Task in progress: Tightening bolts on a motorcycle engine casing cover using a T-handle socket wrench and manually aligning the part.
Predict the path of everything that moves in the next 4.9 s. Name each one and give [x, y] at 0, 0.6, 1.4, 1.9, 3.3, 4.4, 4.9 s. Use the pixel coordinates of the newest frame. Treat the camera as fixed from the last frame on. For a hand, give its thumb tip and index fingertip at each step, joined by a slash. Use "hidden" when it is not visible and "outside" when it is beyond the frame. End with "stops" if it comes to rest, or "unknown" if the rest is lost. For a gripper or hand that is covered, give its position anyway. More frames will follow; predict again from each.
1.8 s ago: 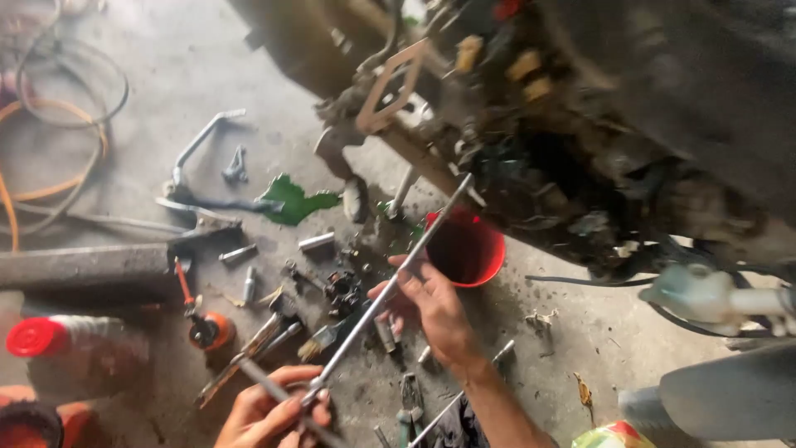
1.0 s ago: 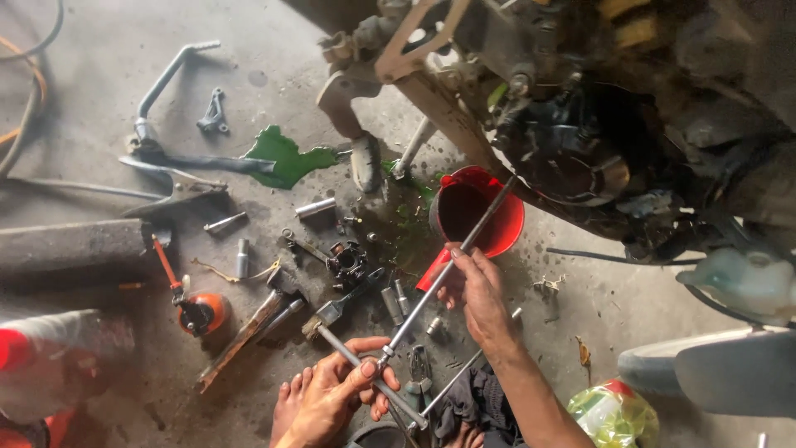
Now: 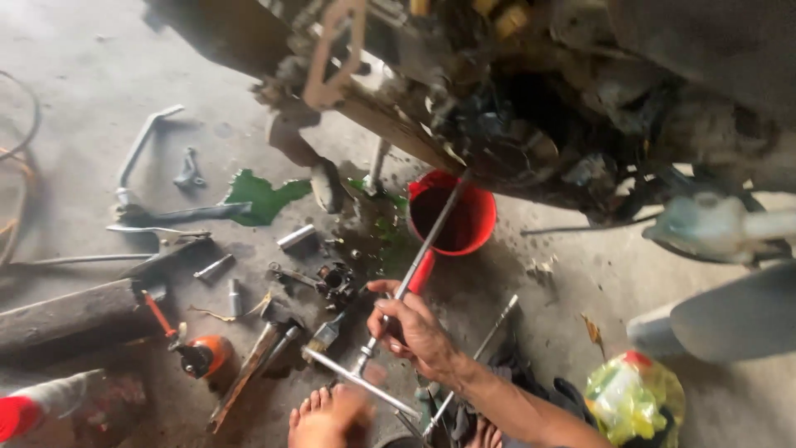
T-handle socket wrench: [409, 276] [421, 270] [417, 270] [417, 268] [415, 274] [420, 281] [440, 284]
left hand: [372, 406]/[341, 385] [364, 444]/[329, 384] [326, 410]/[330, 383] [376, 426]/[396, 386] [374, 387]/[398, 377] [364, 380]/[367, 371] [375, 380]/[375, 375]
right hand: [379, 304]/[370, 291] [396, 293]/[387, 276] [405, 280]/[398, 261] [409, 271]/[403, 252] [415, 257]/[411, 243] [426, 258]/[424, 260] [451, 263]/[444, 264]

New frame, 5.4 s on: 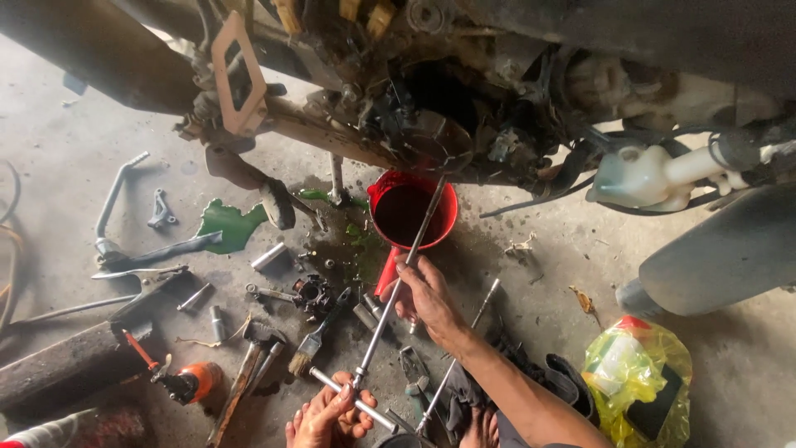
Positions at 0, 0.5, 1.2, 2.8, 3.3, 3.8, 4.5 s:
T-handle socket wrench: [398, 286] [400, 287] [396, 287] hidden [394, 305] [397, 305] [397, 290]
left hand: [348, 389]/[352, 388] [359, 389]/[357, 382] [365, 387]/[356, 360] [341, 380]/[329, 381] outside/[362, 423] [356, 444]/[371, 409] [358, 408]/[341, 350]

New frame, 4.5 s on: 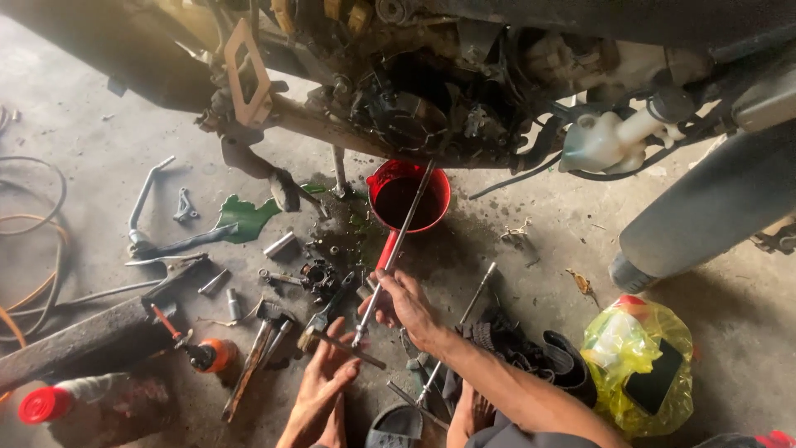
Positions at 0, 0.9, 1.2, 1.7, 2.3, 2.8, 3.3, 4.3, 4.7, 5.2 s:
T-handle socket wrench: [391, 261] [366, 244] [368, 247] [366, 252] [369, 247] [365, 244] stops
left hand: [355, 366]/[341, 319] [343, 313]/[360, 301] [343, 313]/[359, 301] [353, 319]/[350, 301] [341, 308]/[357, 295] [316, 300]/[347, 304] [305, 310]/[362, 299] [359, 278]/[355, 294] [359, 264]/[359, 278] [367, 259]/[367, 273]
right hand: [379, 273]/[370, 279] [434, 164]/[432, 165] [413, 209]/[406, 213] [444, 299]/[451, 300] [361, 329]/[355, 361] [355, 341]/[371, 367] [359, 263]/[342, 257] [358, 238]/[366, 243] [369, 226]/[372, 235] [371, 222]/[370, 221]

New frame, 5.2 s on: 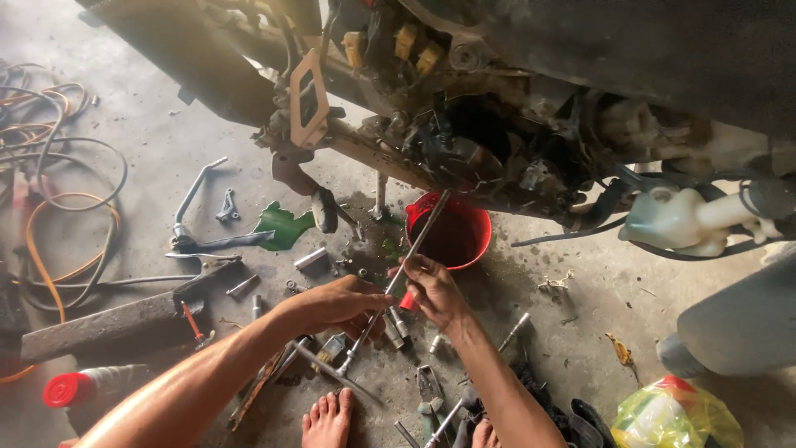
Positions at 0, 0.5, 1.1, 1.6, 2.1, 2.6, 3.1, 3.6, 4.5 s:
T-handle socket wrench: [391, 289] [389, 290] [366, 298] [376, 267] [429, 246] [423, 259] [406, 255] [407, 272] [410, 261]
left hand: [394, 303]/[391, 315] [398, 302]/[395, 310] [378, 322]/[366, 346] [363, 312]/[345, 335] [416, 268]/[407, 295] [414, 259]/[408, 287] [359, 312]/[371, 267] [396, 290]/[383, 317] [418, 263]/[404, 310]
right hand: [403, 261]/[402, 260] [404, 250]/[417, 262] [449, 194]/[441, 188] [444, 286]/[444, 290] [470, 316]/[480, 303] [354, 383]/[314, 397] [333, 375]/[345, 383] [445, 227]/[409, 205] [425, 199]/[401, 183]

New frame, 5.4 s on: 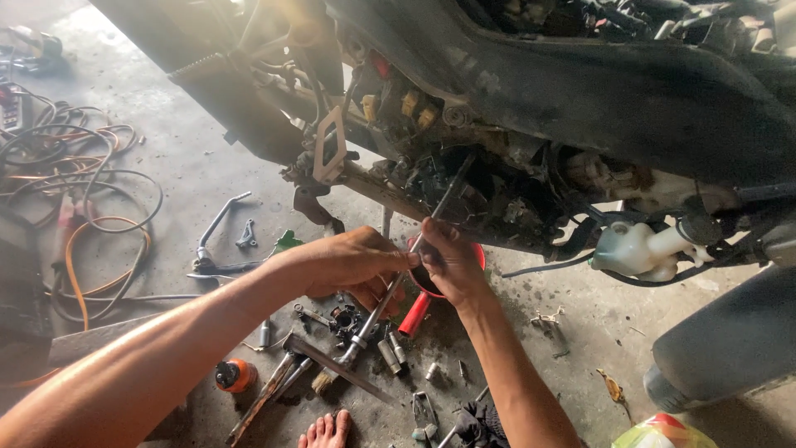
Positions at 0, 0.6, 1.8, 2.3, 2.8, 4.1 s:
T-handle socket wrench: [402, 271] [403, 269] [339, 332] [311, 395] [325, 365] hidden
left hand: [422, 258]/[411, 282] [422, 257]/[414, 277] [348, 349]/[343, 363] [311, 419]/[312, 417] [383, 276]/[382, 273] [423, 176]/[425, 182]
right hand: [427, 222]/[424, 235] [422, 216]/[428, 234] [471, 158]/[468, 152] [465, 162]/[461, 151] [460, 160]/[471, 150] [477, 301]/[470, 300]

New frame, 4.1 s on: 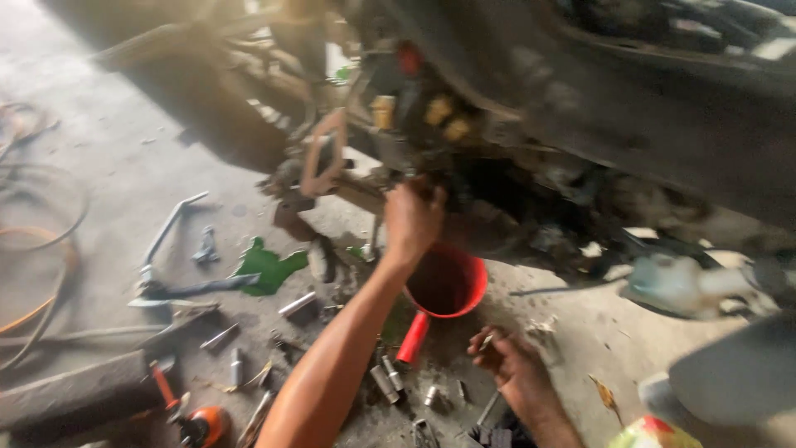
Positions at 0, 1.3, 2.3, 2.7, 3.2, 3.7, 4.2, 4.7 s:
silver engine bolt: [486, 341] hidden hidden hidden [550, 292] [512, 323] hidden hidden
left hand: [435, 191]/[435, 197] [516, 222]/[535, 204] [534, 219]/[543, 209] [535, 220]/[549, 209] [530, 217]/[534, 209] [527, 218]/[544, 202] [520, 222]/[540, 205] [525, 223]/[539, 209]
right hand: [496, 333]/[486, 331] [566, 283]/[545, 291] [526, 265]/[529, 278] [524, 263]/[529, 276] [529, 263]/[527, 273] [527, 296]/[515, 293] [509, 272]/[502, 267] [500, 276]/[496, 268]

